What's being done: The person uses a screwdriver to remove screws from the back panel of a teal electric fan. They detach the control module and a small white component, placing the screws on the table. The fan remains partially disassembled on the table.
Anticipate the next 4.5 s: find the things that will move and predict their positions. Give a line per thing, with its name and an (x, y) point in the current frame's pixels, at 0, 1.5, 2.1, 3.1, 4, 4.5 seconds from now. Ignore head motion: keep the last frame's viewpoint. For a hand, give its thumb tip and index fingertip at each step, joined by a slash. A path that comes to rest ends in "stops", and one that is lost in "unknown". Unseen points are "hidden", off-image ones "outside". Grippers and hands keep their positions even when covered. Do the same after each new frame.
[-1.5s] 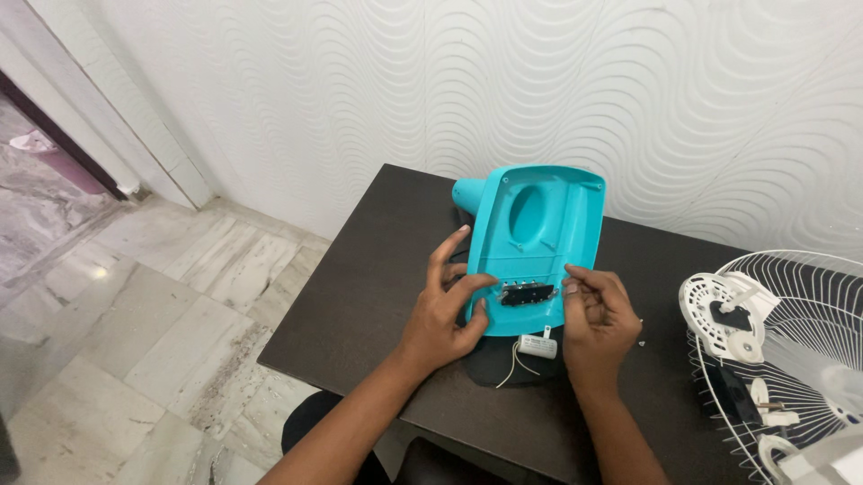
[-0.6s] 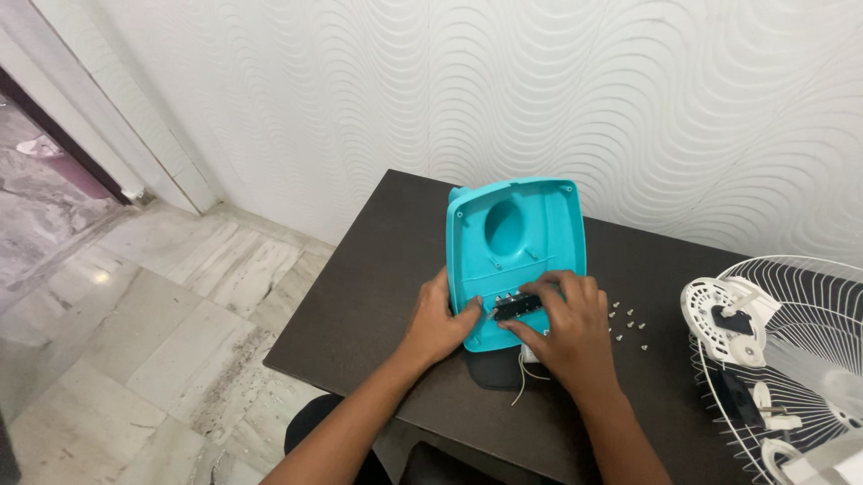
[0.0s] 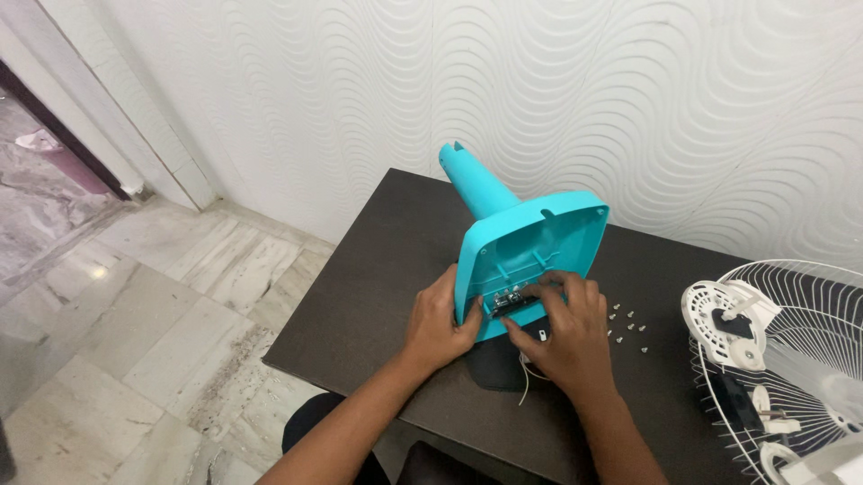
teal fan base: (529, 263) (528, 294) (531, 293) (473, 220) (510, 238) (523, 236)
left hand: (480, 298)/(476, 276) (500, 320)/(508, 306) (506, 321)/(516, 310) (447, 259)/(428, 232) (475, 273)/(458, 240) (484, 268)/(477, 244)
right hand: (508, 326)/(527, 294) (546, 267)/(514, 251) (555, 272)/(525, 256) (576, 274)/(565, 250) (631, 297)/(619, 271) (638, 287)/(655, 263)

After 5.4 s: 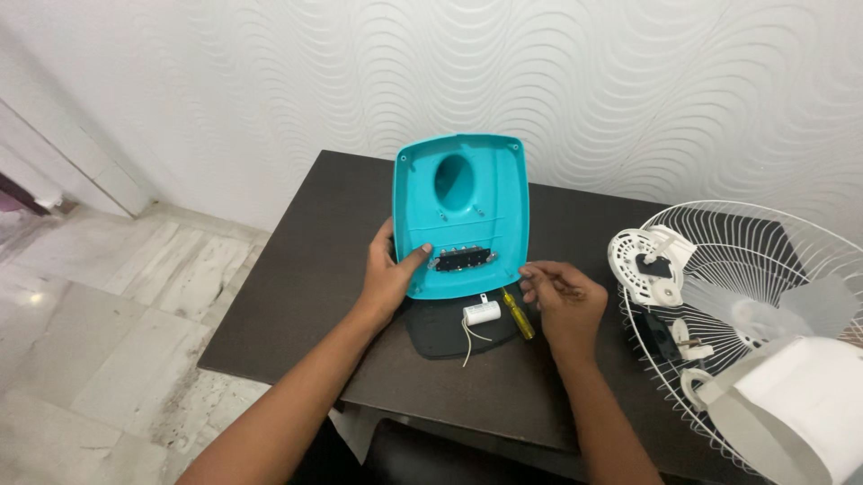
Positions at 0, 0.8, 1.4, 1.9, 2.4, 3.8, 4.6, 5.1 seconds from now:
small silver screw: hidden (517, 259) (487, 263) (463, 266) stops
left hand: (431, 250)/(413, 220) (434, 268)/(420, 213) (436, 259)/(414, 222) (439, 270)/(421, 219) (443, 269)/(427, 220) stops
right hand: (530, 271)/(528, 266) (514, 263)/(514, 251) (549, 250)/(550, 240) (467, 272)/(465, 258) (463, 273)/(461, 260) stops

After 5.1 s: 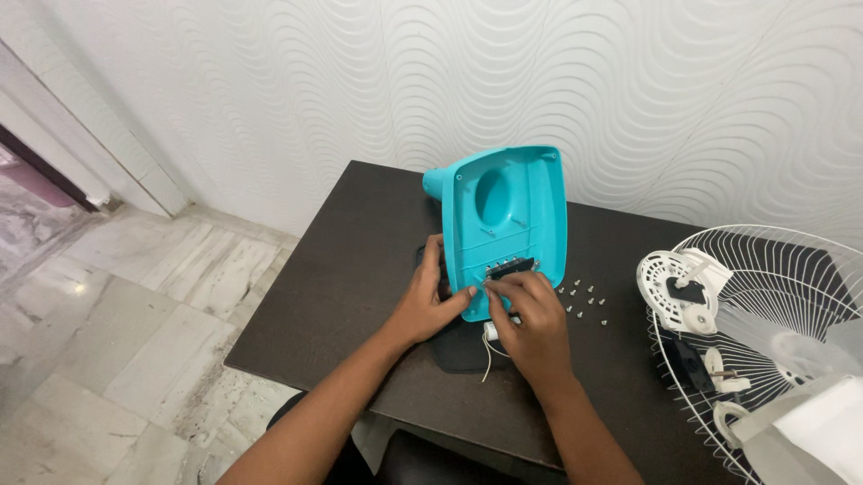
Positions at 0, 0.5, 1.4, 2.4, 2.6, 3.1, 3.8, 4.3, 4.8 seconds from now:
yellow screwdriver: (534, 332) (534, 332) (534, 332) (554, 289) (525, 301) (520, 299) stops
right hand: (488, 296)/(487, 283) (484, 293)/(488, 282) (539, 305)/(553, 304) (575, 305)/(577, 291) (555, 314)/(557, 303) (545, 316)/(546, 304) (521, 316)/(531, 296) (514, 314)/(533, 295) (511, 317)/(533, 300)

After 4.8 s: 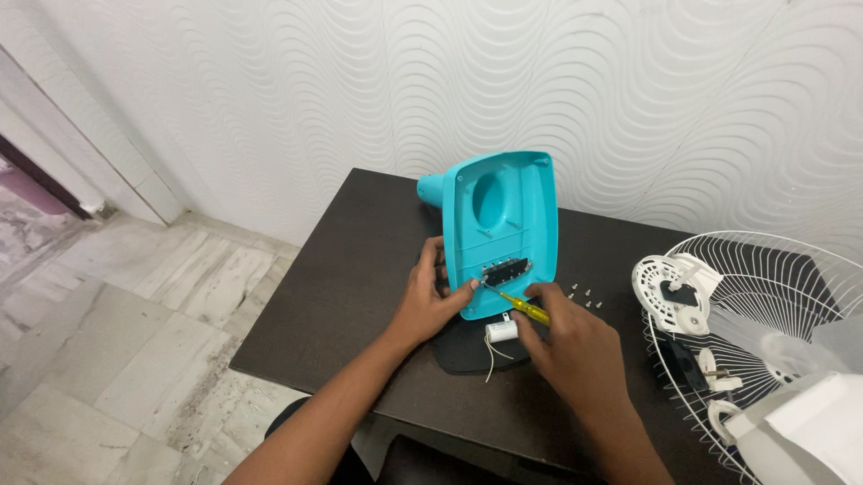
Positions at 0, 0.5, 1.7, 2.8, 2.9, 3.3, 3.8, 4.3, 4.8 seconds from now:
teal fan base: (498, 233) (500, 234) (500, 234) (498, 239) (498, 240) (496, 241) (496, 241) (487, 248) (483, 247)
yellow screwdriver: (519, 304) (521, 305) (520, 298) (519, 305) (520, 304) (517, 304) (510, 300) (491, 308) (493, 313)
small silver screw: (483, 283) (483, 282) (486, 283) (484, 290) (484, 289) (483, 291) (481, 290) (473, 297) (466, 297)
left hand: (476, 280)/(458, 241) (477, 282)/(458, 240) (480, 283)/(460, 242) (478, 282)/(463, 249) (478, 282)/(463, 249) (477, 281)/(464, 250) (476, 280)/(460, 256) (458, 267)/(453, 243) (450, 263)/(450, 248)
right hand: (514, 318)/(535, 301) (516, 317)/(535, 303) (513, 309)/(535, 301) (504, 309)/(526, 308) (504, 312)/(525, 304) (502, 310)/(517, 304) (499, 312)/(509, 302) (489, 322)/(499, 314) (484, 321)/(493, 310)

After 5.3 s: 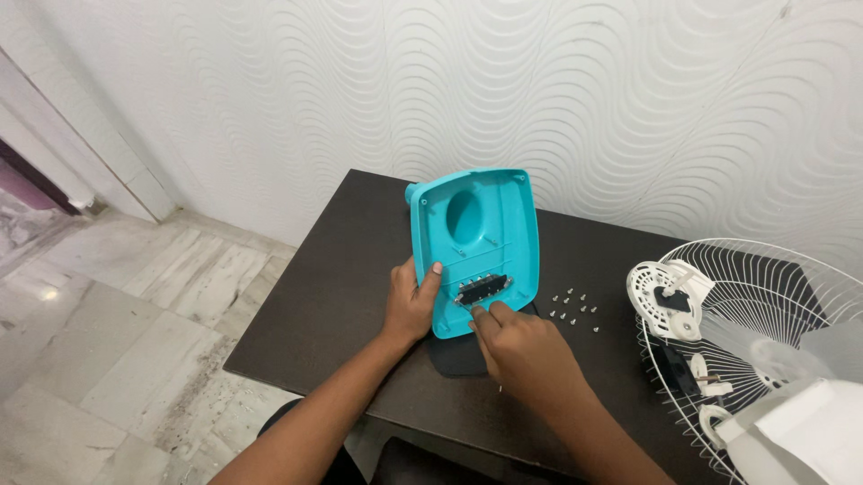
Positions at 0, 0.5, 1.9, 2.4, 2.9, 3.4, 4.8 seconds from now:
yellow screwdriver: (476, 315) (494, 327) (532, 298) (538, 315) (538, 308) (575, 309) (528, 330)
white capacitor with wires: (494, 336) (494, 336) (494, 336) (494, 336) (494, 336) (494, 336) (516, 308)
left hand: (439, 263)/(438, 282) (440, 263)/(439, 282) (441, 272)/(440, 255) (441, 274)/(444, 267) (441, 272)/(444, 262) (432, 254)/(433, 242) (432, 259)/(419, 221)
right hand: (474, 331)/(479, 313) (475, 320)/(477, 316) (530, 305)/(530, 290) (527, 305)/(526, 293) (535, 298)/(530, 295) (557, 301)/(558, 300) (505, 325)/(524, 292)

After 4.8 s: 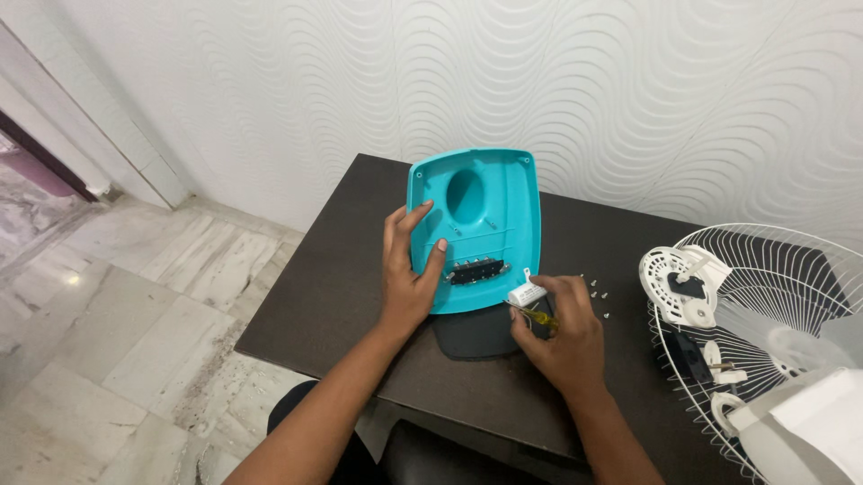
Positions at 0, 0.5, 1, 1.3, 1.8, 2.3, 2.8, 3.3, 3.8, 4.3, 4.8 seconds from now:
yellow screwdriver: (538, 317) (537, 315) (520, 305) (534, 303) (557, 293) (555, 299) (557, 301) (555, 301) (554, 300) (554, 300) (679, 291)
white capacitor with wires: (526, 294) (524, 286) (510, 285) (507, 278) (510, 277) (515, 265) (504, 258) (497, 253) (496, 261) stops
left hand: (441, 243)/(428, 204) (434, 265)/(431, 229) (486, 307)/(507, 263) (493, 304)/(501, 259) (501, 288)/(508, 264) (520, 282)/(513, 251) (507, 272)/(502, 239) (495, 265)/(493, 245) (489, 273)/(495, 254) (486, 278)/(498, 251) (483, 283)/(500, 256)
right hand: (515, 311)/(535, 278) (512, 309)/(536, 269) (497, 304)/(528, 275) (506, 291)/(527, 272) (531, 273)/(539, 261) (535, 277)/(532, 272) (535, 277)/(530, 277) (534, 280)/(529, 280) (532, 277)/(530, 281) (532, 277)/(526, 284) (665, 262)/(657, 250)

